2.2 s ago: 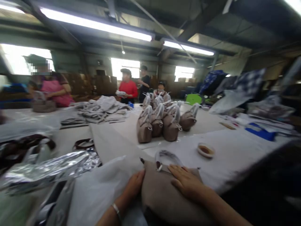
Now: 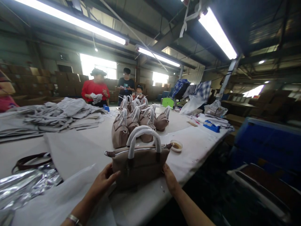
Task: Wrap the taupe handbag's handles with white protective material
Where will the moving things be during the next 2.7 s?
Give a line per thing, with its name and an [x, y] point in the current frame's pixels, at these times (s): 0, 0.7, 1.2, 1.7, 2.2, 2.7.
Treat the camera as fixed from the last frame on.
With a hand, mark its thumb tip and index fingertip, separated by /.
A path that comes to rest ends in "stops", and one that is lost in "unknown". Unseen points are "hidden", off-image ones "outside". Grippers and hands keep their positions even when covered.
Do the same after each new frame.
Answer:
taupe handbag: [140, 166] [128, 168] [136, 167] [134, 165] [136, 164] [136, 165]
thin white wrapping sheet: [63, 200] [63, 200] [63, 200] [63, 200] outside outside
left hand: [120, 170]/[119, 163] [115, 178]/[114, 171] [89, 200]/[93, 195] [116, 213]/[118, 202] outside [69, 218]/[75, 216]
right hand: [165, 165]/[159, 160] [160, 175]/[161, 170] [160, 177]/[161, 171] stops

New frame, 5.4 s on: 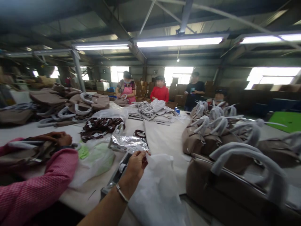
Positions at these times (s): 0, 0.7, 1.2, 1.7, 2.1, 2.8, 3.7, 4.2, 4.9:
taupe handbag: [235, 198] [235, 198] [235, 198] [235, 198] [235, 198] [238, 200] [239, 205] [242, 207] [239, 208]
white protective strip: hidden [176, 186] [185, 199] [187, 205] [226, 203] [266, 168] [269, 172] [283, 184] [280, 183]
left hand: [148, 151]/[146, 152] [179, 174]/[175, 172] [184, 190]/[182, 197] [188, 211]/[188, 214] [228, 195]/[218, 198] [276, 170]/[266, 161] [261, 171]/[256, 159] [293, 183]/[271, 169] [291, 176]/[263, 174]

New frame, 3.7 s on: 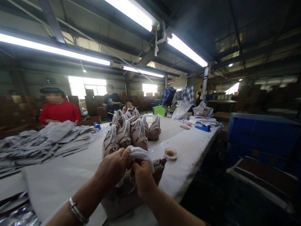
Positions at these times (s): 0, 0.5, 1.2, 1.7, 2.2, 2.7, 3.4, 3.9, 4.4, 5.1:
taupe handbag: [129, 191] [127, 193] [125, 196] [125, 196] [125, 197] [126, 194] stops
white protective strip: [132, 155] [133, 160] [132, 160] [132, 162] [133, 161] [132, 161] [131, 169] [129, 157] [127, 156] [131, 164]
left hand: [130, 158]/[130, 149] [134, 157]/[133, 153] [132, 154]/[129, 159] [131, 152]/[130, 159] [133, 165]/[135, 162] [131, 154]/[129, 149] [129, 157]/[129, 162] [132, 159]/[130, 165] [128, 157]/[129, 163] [131, 160]/[130, 166]
right hand: [130, 161]/[130, 166] [137, 154]/[134, 164] [132, 157]/[132, 166] [132, 158]/[133, 168] [136, 157]/[132, 171] [131, 162]/[132, 166] [132, 183]/[128, 169] [131, 161]/[129, 169] [133, 175]/[124, 168] [131, 167]/[125, 169]

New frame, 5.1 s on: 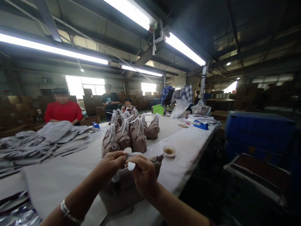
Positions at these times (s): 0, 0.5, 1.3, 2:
white protective strip: [130, 161] [129, 157] [127, 156] [131, 147]
right hand: [130, 163]/[124, 166] [128, 161]/[127, 152] [128, 156]/[126, 161] [130, 135]/[130, 138]

